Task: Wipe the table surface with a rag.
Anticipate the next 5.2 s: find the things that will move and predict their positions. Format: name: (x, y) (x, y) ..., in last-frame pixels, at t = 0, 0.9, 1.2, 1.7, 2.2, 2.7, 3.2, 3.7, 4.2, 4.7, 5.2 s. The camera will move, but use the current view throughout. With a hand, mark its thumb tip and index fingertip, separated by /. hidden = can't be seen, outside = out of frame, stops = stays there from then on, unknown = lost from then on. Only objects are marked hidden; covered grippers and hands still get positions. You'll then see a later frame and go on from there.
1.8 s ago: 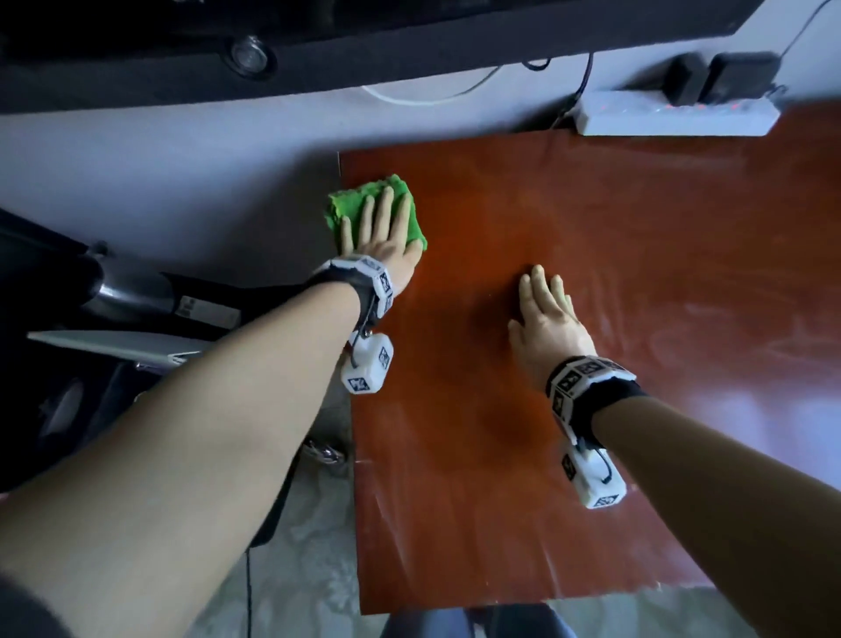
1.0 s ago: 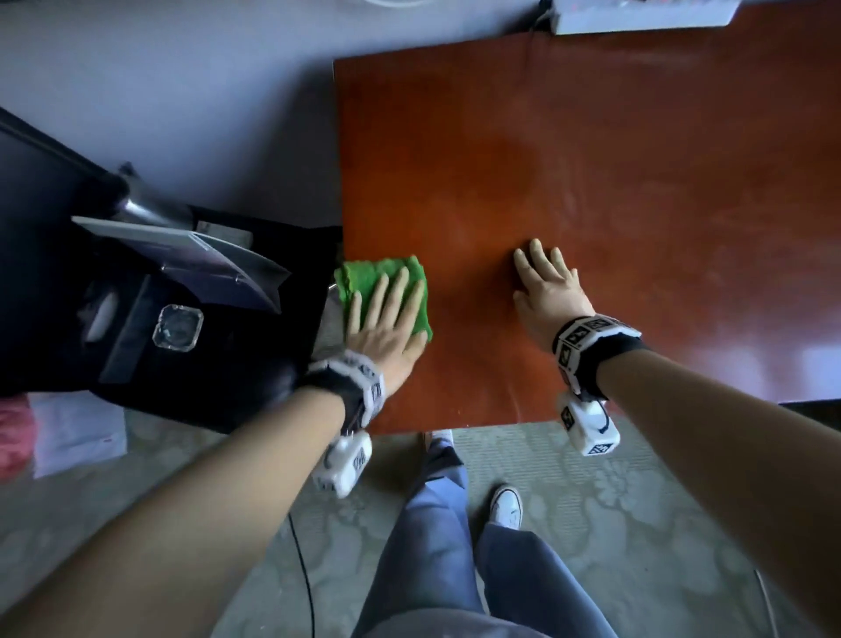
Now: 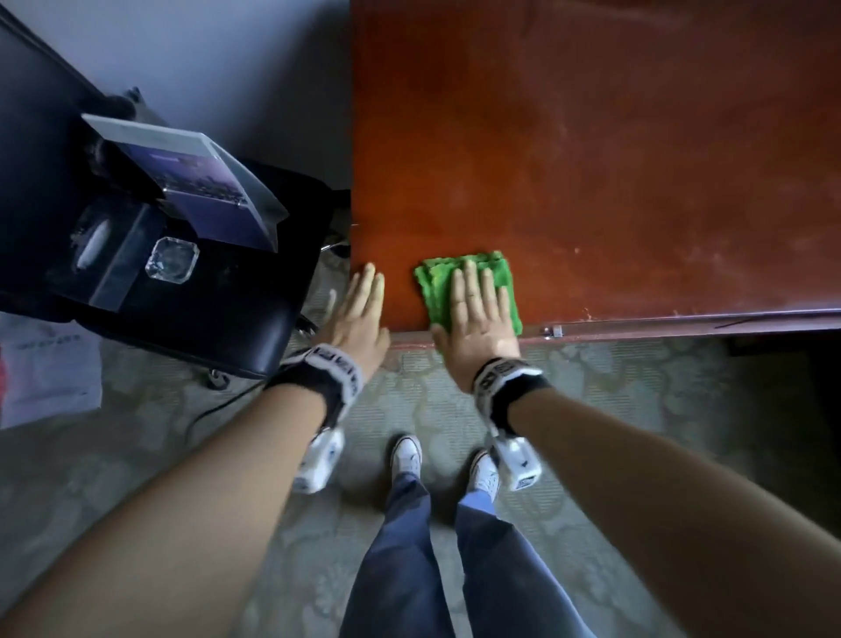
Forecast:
green cleaning rag: (468, 292) (528, 290) (705, 285) (521, 267) (534, 162) (625, 94) (514, 118) (460, 210) (439, 295) (410, 299) (385, 303)
left hand: (384, 323)/(375, 271) (475, 354)/(450, 266) (467, 359)/(451, 267) (462, 302)/(453, 246) (429, 182)/(411, 140) (421, 185)/(409, 140) (416, 183)/(410, 141) (423, 194)/(410, 167) (437, 298)/(428, 257) (433, 327)/(425, 273) (405, 333)/(405, 277)
right hand: (434, 326)/(459, 275) (509, 333)/(521, 281) (679, 327)/(695, 278) (499, 305)/(506, 251) (497, 189)/(522, 147) (581, 107)/(617, 82) (494, 142)/(504, 99) (429, 246)/(436, 199) (471, 307)/(471, 257) (476, 312)/(478, 262) (478, 316)/(479, 263)

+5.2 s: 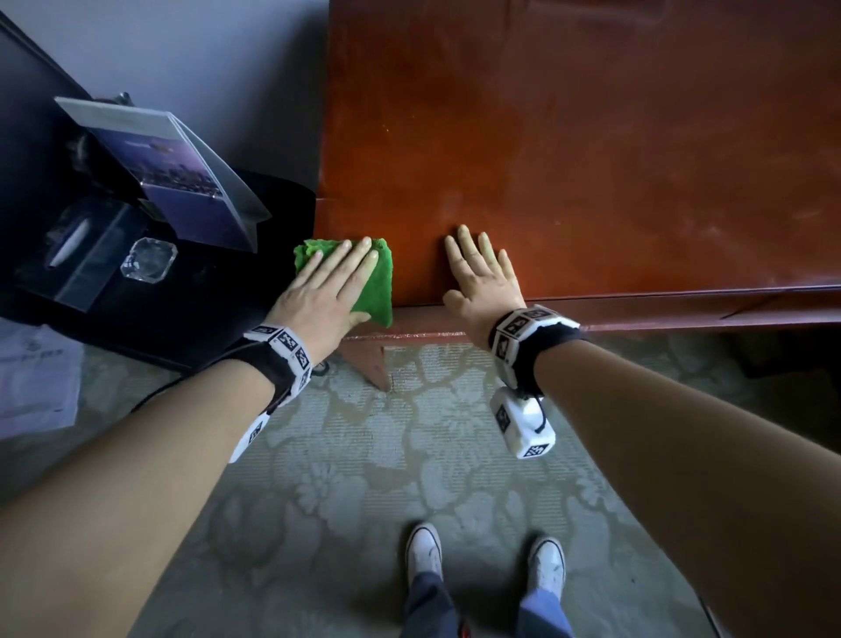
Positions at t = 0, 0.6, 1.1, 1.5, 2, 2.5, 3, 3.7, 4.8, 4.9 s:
green cleaning rag: (347, 279) (464, 258) (489, 270) (634, 264) (590, 265) (631, 234) (622, 247) (547, 276) (831, 263) (777, 263)
left hand: (370, 314)/(369, 250) (507, 298)/(511, 254) (423, 322)/(394, 248) (521, 322)/(533, 246) (518, 328)/(532, 246) (511, 338)/(534, 245) (514, 331)/(523, 236) (463, 331)/(451, 240) (590, 336)/(600, 240) (624, 326)/(644, 232)
right hand: (450, 293)/(451, 237) (507, 273)/(525, 212) (465, 305)/(462, 248) (616, 299)/(608, 239) (559, 292)/(558, 238) (598, 245)/(607, 198) (586, 258)/(597, 210) (528, 316)/(514, 261) (773, 292)/(793, 229) (727, 293)/(740, 232)

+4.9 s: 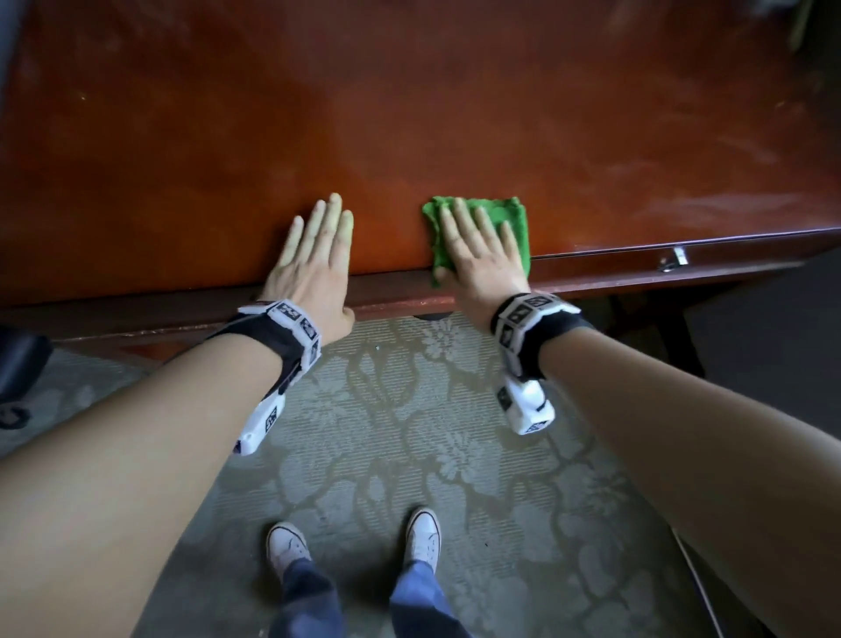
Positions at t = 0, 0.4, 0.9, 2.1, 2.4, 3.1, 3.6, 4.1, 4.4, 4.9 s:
green cleaning rag: (478, 238) (454, 233) (565, 226) (579, 229) (631, 210) (639, 200) (698, 199) (803, 175) (719, 170) (760, 152)
left hand: (347, 309)/(341, 210) (380, 304)/(374, 208) (384, 304)/(374, 206) (491, 299)/(477, 208) (493, 304)/(478, 204) (496, 304)/(478, 205) (656, 264)/(649, 175) (650, 271)/(657, 176) (665, 243)/(655, 175) (695, 145)/(681, 100)
right hand: (439, 270)/(446, 209) (427, 272)/(424, 214) (524, 257)/(537, 202) (540, 249)/(549, 196) (597, 223)/(606, 176) (607, 215)/(611, 169) (673, 227)/(666, 182) (754, 185)/(776, 146) (698, 189)/(692, 143) (725, 169)/(732, 124)

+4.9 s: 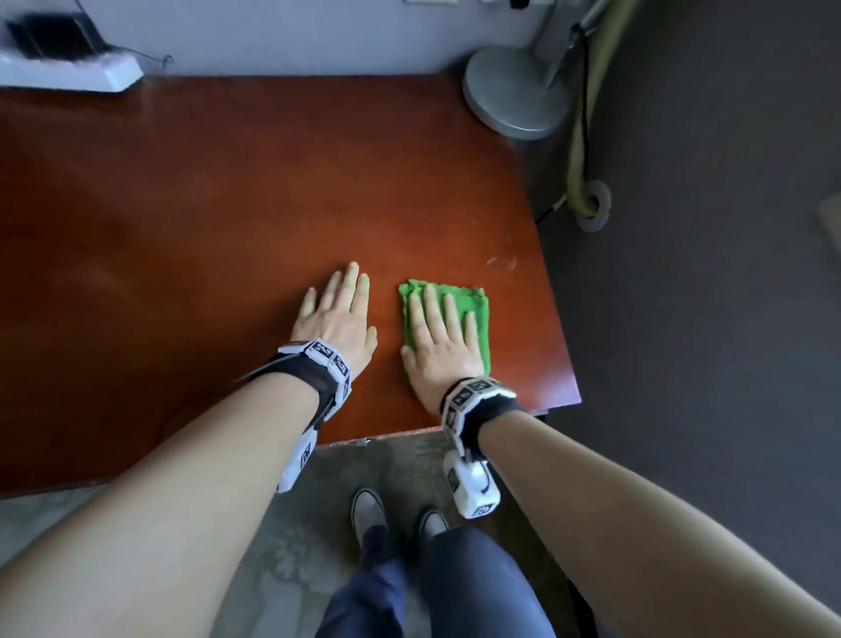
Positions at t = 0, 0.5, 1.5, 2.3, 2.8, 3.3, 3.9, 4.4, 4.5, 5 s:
green cleaning rag: (445, 326) (513, 237) (547, 279) (549, 412) (537, 421) (495, 480) outside hidden hidden hidden
left hand: (371, 322)/(361, 271) (390, 287)/(378, 247) (392, 301)/(379, 250) (402, 411)/(385, 360) (405, 406)/(383, 358) (454, 456)/(462, 384) (201, 578)/(181, 509) outside outside outside
right hand: (407, 346)/(419, 295) (466, 266)/(481, 223) (503, 301)/(517, 256) (491, 400)/(517, 358) (479, 423)/(498, 374) (487, 429)/(470, 426) (269, 600)/(263, 513) outside outside outside

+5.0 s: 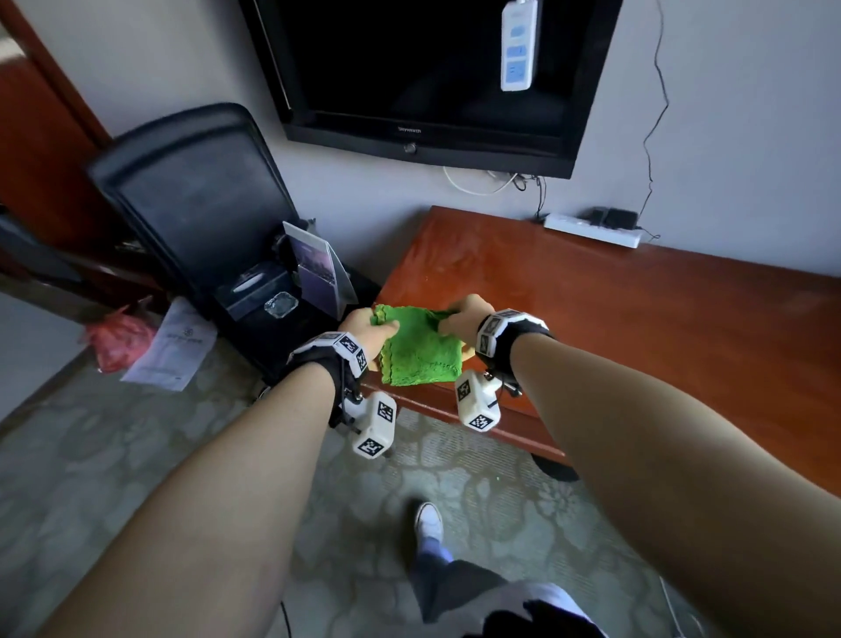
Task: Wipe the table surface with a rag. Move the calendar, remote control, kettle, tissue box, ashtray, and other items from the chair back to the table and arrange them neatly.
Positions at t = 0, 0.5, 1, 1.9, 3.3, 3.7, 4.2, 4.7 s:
green cleaning rag: (419, 346) (374, 312) (369, 341) (379, 346) stops
left hand: (398, 321)/(390, 326) (357, 299)/(350, 298) (358, 327)/(353, 325) (260, 288)/(267, 290) (233, 261)/(227, 252) (284, 297)/(278, 292) (288, 315)/(286, 292) (275, 292)/(281, 273)
right hand: (435, 331)/(438, 327) (392, 305)/(395, 302) (387, 334)/(392, 336) (317, 275)/(327, 279) (298, 230)/(305, 225) (306, 234)/(312, 236) stops

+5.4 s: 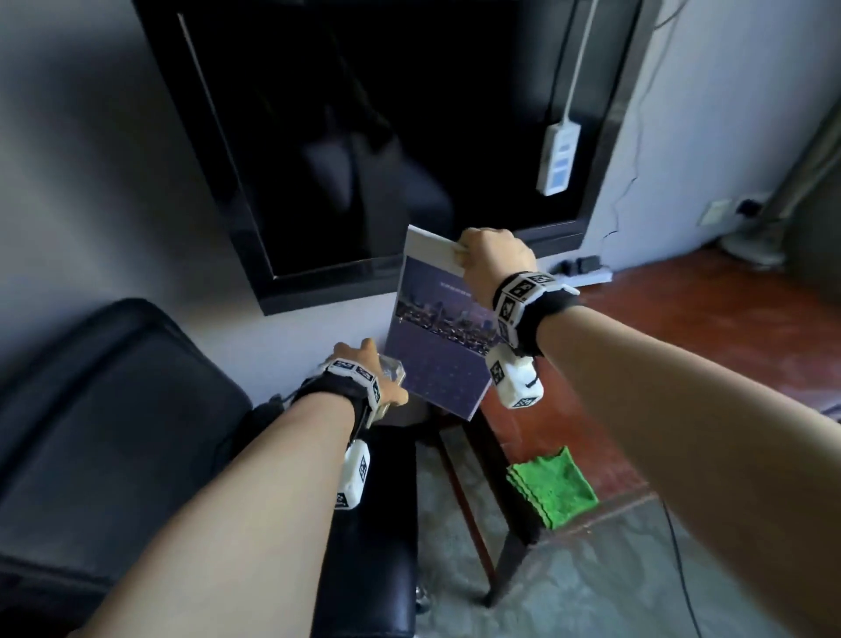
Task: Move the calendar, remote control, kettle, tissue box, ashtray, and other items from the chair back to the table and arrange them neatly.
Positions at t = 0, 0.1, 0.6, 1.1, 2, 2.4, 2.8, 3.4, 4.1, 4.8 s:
purple desk calendar: (444, 326) (494, 333) (785, 387) (785, 296) (640, 243) (639, 240) (641, 241) (657, 246) (800, 222) outside
clear glass ashtray: (388, 376) (426, 378) (638, 379) (669, 325) (576, 316) (573, 326) stops
left hand: (406, 399)/(372, 360) (443, 405)/(408, 357) (666, 406)/(621, 347) (688, 344)/(644, 311) (588, 335)/(552, 303) (584, 346)/(550, 315) (580, 339)/(551, 310) (628, 240)/(612, 237) (772, 203)/(768, 204) (832, 198)/(819, 201)
right hand: (471, 255)/(467, 247) (526, 256)/(518, 245) (833, 305)/(815, 298) (789, 242)/(774, 243) (637, 219)/(629, 218) (638, 219)/(631, 216) (636, 221)/(628, 217) (684, 213)/(682, 223) (840, 178)/(828, 193) outside

